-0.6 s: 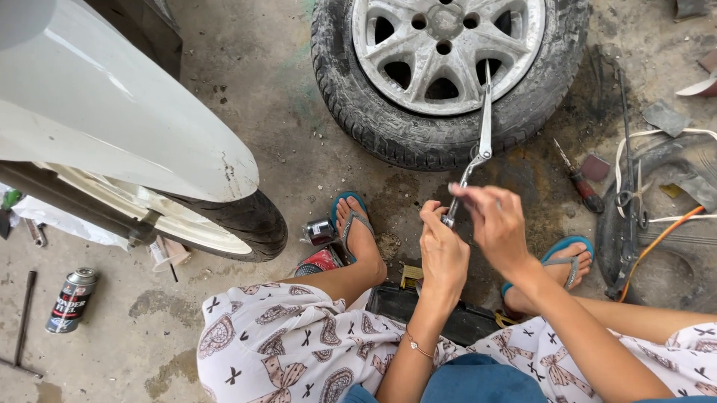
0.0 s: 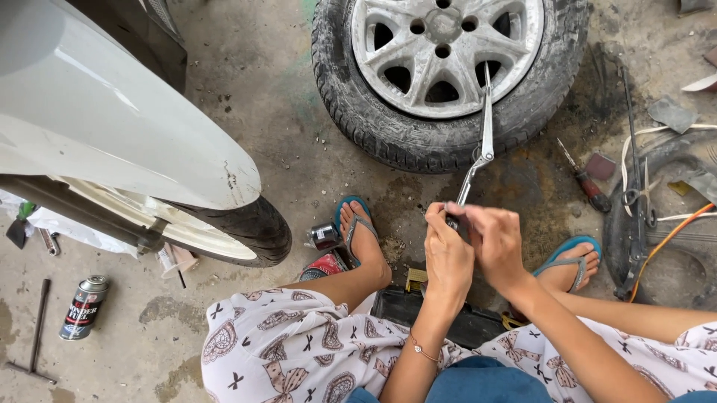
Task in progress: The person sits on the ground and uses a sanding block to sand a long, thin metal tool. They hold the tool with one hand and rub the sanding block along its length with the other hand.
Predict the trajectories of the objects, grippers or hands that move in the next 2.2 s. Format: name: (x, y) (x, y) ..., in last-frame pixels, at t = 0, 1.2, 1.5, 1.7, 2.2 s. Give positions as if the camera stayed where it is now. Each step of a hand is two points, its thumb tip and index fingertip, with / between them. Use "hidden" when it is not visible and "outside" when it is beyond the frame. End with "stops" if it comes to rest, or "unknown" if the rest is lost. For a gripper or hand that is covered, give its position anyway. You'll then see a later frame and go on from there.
small gray sanding piece: (453, 209) (470, 165) (480, 158) (474, 169) (467, 169)
right hand: (466, 219)/(468, 211) (483, 178)/(486, 167) (497, 173)/(494, 160) (492, 178)/(482, 169) (491, 178)/(475, 169)

